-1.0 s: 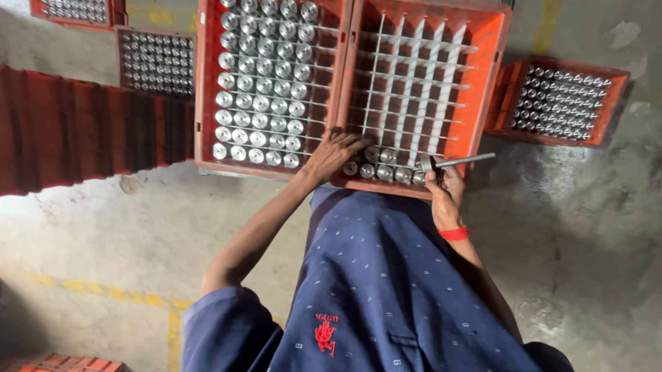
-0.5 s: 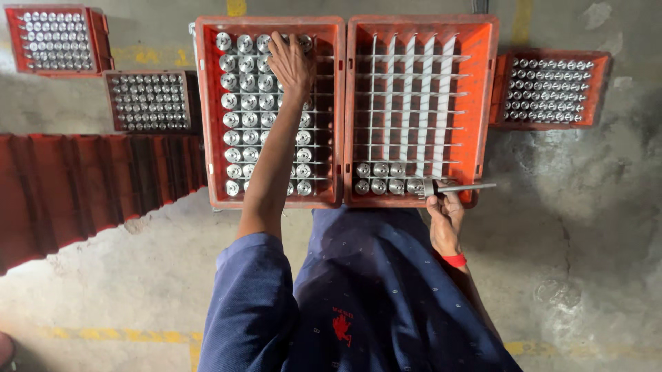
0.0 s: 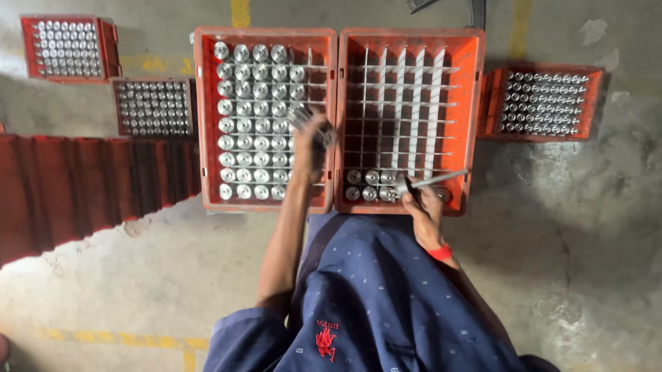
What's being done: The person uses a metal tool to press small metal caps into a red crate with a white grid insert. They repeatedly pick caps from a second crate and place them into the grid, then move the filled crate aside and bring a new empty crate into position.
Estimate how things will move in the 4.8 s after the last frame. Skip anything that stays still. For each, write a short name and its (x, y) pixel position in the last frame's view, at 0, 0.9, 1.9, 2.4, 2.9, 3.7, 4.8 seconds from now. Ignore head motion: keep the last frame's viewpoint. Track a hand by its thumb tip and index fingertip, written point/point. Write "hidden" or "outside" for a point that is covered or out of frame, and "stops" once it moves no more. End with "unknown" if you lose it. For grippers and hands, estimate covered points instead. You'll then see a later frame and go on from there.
metal tool with round head and long rod: (424, 182) (435, 186) (438, 174) (426, 180) (425, 181) (481, 171) (416, 176)
silver metal cap: (326, 135) (403, 204) (404, 177) stops
silver metal cap: (295, 161) (295, 161) (297, 159) (281, 164) (385, 201) (420, 176) hidden
silver metal cap: (295, 177) (295, 177) (295, 177) (295, 177) (295, 177) (295, 177) (354, 185)
left hand: (322, 122)/(321, 113) (407, 218)/(408, 197) (306, 159)/(289, 150) (294, 169)/(280, 155) (393, 211)/(387, 196) (406, 196)/(425, 174) (365, 190)/(358, 176)
right hand: (401, 194)/(406, 177) (420, 210)/(418, 185) (419, 186)/(423, 169) (406, 194)/(409, 176) (410, 204)/(408, 178) (457, 183)/(462, 166) (398, 196)/(399, 175)

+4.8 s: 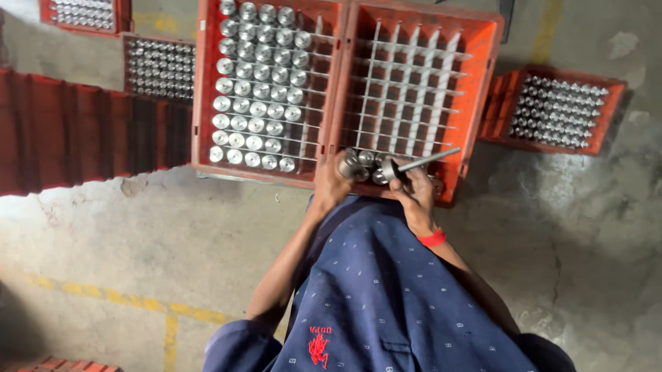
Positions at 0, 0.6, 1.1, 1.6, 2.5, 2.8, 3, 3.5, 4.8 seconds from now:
metal tool with round head and long rod: (413, 163) (454, 166) (486, 177) (444, 167) (418, 176) (447, 162) (468, 157) (431, 165) (415, 145)
silver metal cap: (349, 166) (399, 183) (435, 168) (435, 168) (435, 168) (435, 168) (435, 168) hidden hidden
silver metal cap: (287, 164) (287, 164) (287, 164) (288, 162) (380, 191) (373, 177) (353, 140) stops
left hand: (359, 173)/(354, 158) (410, 196)/(404, 173) (388, 184)/(399, 167) (304, 160)/(287, 155) (386, 205)/(386, 184) (379, 189)/(367, 165) (343, 155)/(347, 127) (301, 149)/(291, 137) (319, 134)/(307, 134)
right hand: (391, 181)/(396, 161) (436, 175)/(435, 162) (464, 181)/(468, 169) (421, 178)/(427, 159) (397, 197)/(400, 171) (427, 175)/(427, 159) (444, 167)/(448, 153) (408, 174)/(418, 158) (392, 150)/(411, 136)

